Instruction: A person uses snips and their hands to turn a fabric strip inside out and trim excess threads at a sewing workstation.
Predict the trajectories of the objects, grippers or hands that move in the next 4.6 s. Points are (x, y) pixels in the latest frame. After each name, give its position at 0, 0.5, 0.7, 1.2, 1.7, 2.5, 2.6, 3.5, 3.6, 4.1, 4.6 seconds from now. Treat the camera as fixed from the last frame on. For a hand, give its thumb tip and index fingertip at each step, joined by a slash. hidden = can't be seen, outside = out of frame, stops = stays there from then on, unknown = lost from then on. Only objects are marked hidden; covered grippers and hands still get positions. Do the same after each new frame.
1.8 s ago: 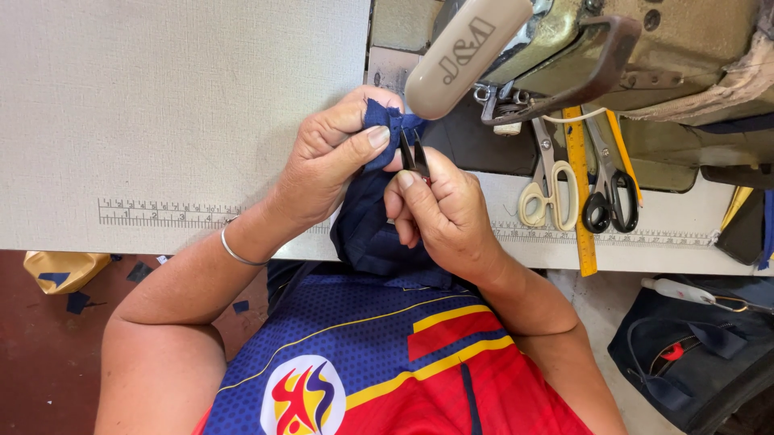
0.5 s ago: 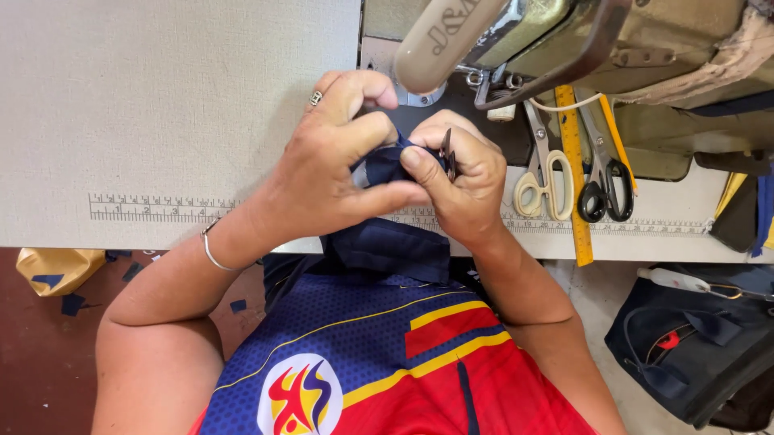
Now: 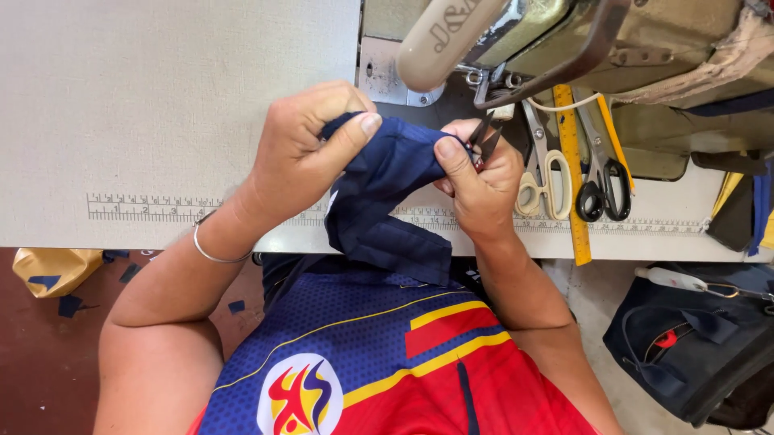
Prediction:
navy blue fabric strip: (369, 193) (378, 209) (368, 200) (370, 181) (359, 195) (364, 203) (365, 205) (389, 218) (387, 207) (413, 213) (408, 194)
red and black thread snips: (480, 147) (465, 157) (482, 157) (434, 219) (410, 182) (412, 176) (413, 177) (453, 170) (465, 170) (459, 184) (500, 178)
left hand: (376, 116)/(350, 144) (422, 155)/(378, 147) (391, 127)/(369, 148) (372, 108)/(375, 120) (379, 108)/(372, 132) (383, 121)/(387, 142) (385, 121)/(385, 154) (399, 158)/(388, 166) (375, 140)/(365, 153) (397, 170)/(373, 175) (381, 139)/(403, 146)
right hand: (443, 139)/(439, 145) (431, 150)/(425, 149) (445, 146)/(442, 145) (451, 215)/(398, 210) (420, 163)/(381, 168) (418, 160)/(387, 170) (417, 160)/(389, 172) (417, 162)/(421, 169) (430, 158)/(434, 167) (424, 174)/(425, 180) (484, 178)/(490, 133)

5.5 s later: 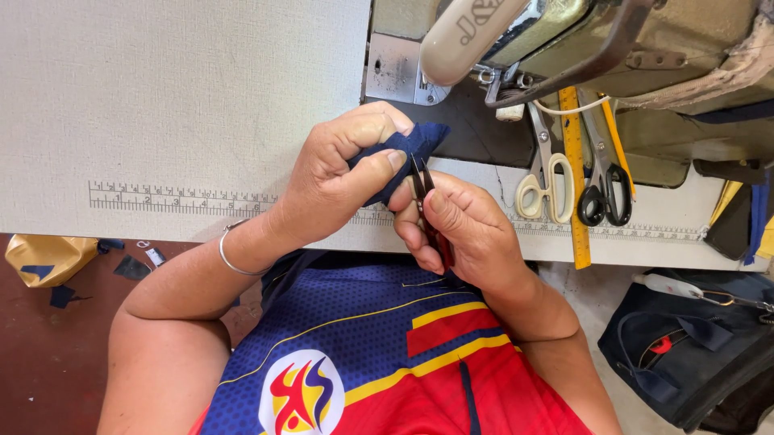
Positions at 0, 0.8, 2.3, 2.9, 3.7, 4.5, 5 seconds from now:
navy blue fabric strip: (393, 175) (417, 196) (280, 132) (285, 169) (309, 255) (336, 230) (338, 229)
red and black thread snips: (427, 203) (472, 206) (467, 186) (475, 165) (470, 151) (452, 171) (468, 156)
left hand: (403, 152)/(392, 189) (398, 164)/(386, 177) (144, 41)/(148, 17) (417, 147)/(406, 158) (445, 172)/(422, 155) (416, 134)/(416, 150) (409, 139)/(407, 164)
right hand: (429, 194)/(395, 207) (481, 211)/(450, 204) (440, 201)/(469, 202) (432, 172)/(437, 160) (455, 163)/(435, 164) (421, 145)/(428, 129) (439, 141)/(429, 153)

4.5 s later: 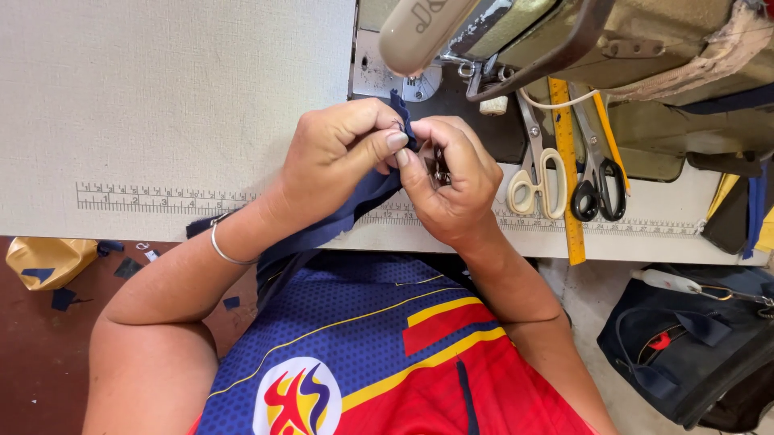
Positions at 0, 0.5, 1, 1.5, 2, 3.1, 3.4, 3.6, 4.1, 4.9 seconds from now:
navy blue fabric strip: (324, 227) (325, 227) (321, 249) (335, 236) (343, 233) (347, 238) (348, 237) (348, 237) (345, 242) (345, 230)
red and black thread snips: (439, 167) (455, 152) (447, 162) (455, 150) (436, 198) (445, 189) (444, 189) (443, 178) (469, 183) (465, 165)
left hand: (402, 130)/(403, 147) (395, 135)/(393, 161) (406, 153)/(385, 165) (400, 142)/(401, 166) (410, 137)/(408, 154) (419, 149)/(422, 166) (423, 153)/(421, 168) (423, 156)/(418, 172) (421, 165)/(417, 178) (418, 164)/(408, 176)
right hand: (407, 141)/(414, 125) (425, 137)/(416, 149) (422, 141)/(420, 143) (424, 142)/(418, 151) (445, 185)/(407, 186) (452, 178)/(419, 182) (447, 176)/(423, 188) (450, 173)/(427, 189) (450, 163)/(442, 168) (440, 156)/(434, 166)

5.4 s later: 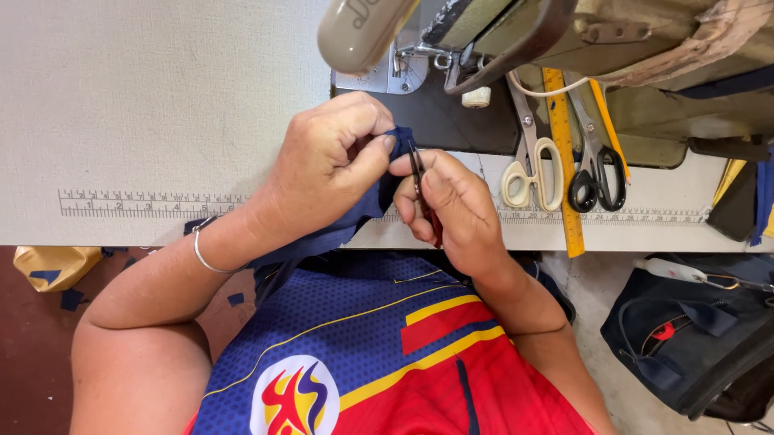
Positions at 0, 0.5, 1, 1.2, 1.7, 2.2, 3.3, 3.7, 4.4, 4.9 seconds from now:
navy blue fabric strip: (329, 236) (328, 237) (331, 234) (333, 234) (334, 233) (333, 237) (329, 235) (334, 218) (329, 228) (331, 230)
red and black thread snips: (421, 187) (419, 188) (422, 185) (423, 183) (424, 182) (424, 176) (457, 150) (475, 154) (414, 181) (418, 170)
left hand: (383, 135)/(374, 155) (387, 136)/(383, 156) (392, 139)/(389, 156) (393, 139)/(396, 165) (397, 142)/(394, 164) (403, 149)/(399, 174) (406, 146)/(387, 150) (388, 128)/(379, 146) (384, 130)/(384, 143) (392, 134)/(391, 145)
right hand: (426, 173)/(395, 170) (425, 166)/(394, 169) (428, 168)/(400, 173) (429, 169)/(400, 174) (431, 169)/(404, 175) (428, 172)/(411, 185) (424, 147)/(425, 147) (453, 156)/(444, 129) (422, 161)/(414, 157) (419, 159)/(418, 159)

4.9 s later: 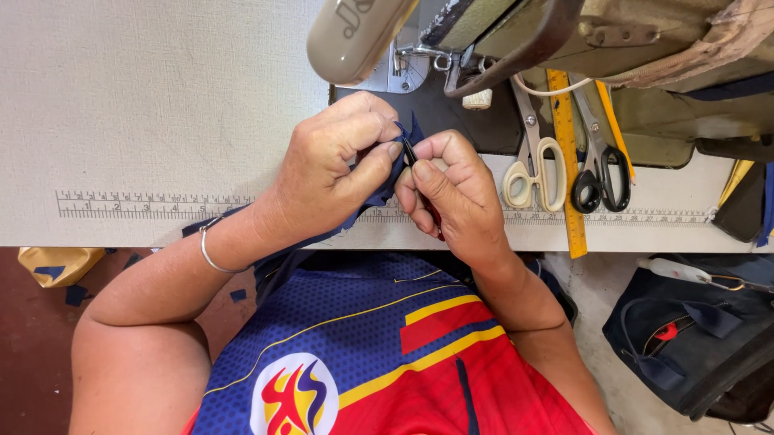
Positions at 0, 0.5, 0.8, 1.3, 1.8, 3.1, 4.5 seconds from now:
navy blue fabric strip: (329, 234) (324, 239) (336, 221) (327, 229) (330, 216) (329, 237) (311, 252)
red and black thread snips: (417, 173) (449, 168) (458, 163) (462, 160) (488, 196) (422, 168) (421, 167)
left hand: (391, 137)/(390, 148) (393, 152)/(389, 166) (384, 143)/(381, 160) (410, 167)/(371, 151) (385, 126)/(381, 142) (398, 141)/(403, 162) (407, 158)/(401, 170)
right hand: (419, 162)/(418, 161) (410, 161)/(418, 152) (422, 145)/(425, 149) (425, 147)/(428, 154) (471, 190)/(454, 156) (425, 174)/(404, 175) (426, 167)/(410, 186)

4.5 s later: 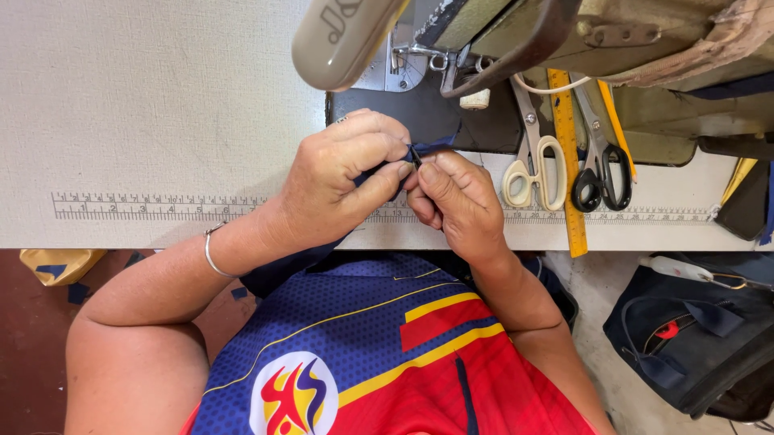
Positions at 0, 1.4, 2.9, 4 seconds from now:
navy blue fabric strip: (308, 254) (324, 229) (316, 246) (310, 246)
red and black thread snips: (420, 167) (489, 172) (427, 173) hidden
left hand: (405, 159)/(399, 171) (391, 140)/(385, 163) (401, 142)/(396, 162) (406, 162)/(419, 131)
right hand: (425, 167)/(408, 186) (471, 163)/(468, 136) (428, 166)/(406, 182) (406, 145)/(413, 128)

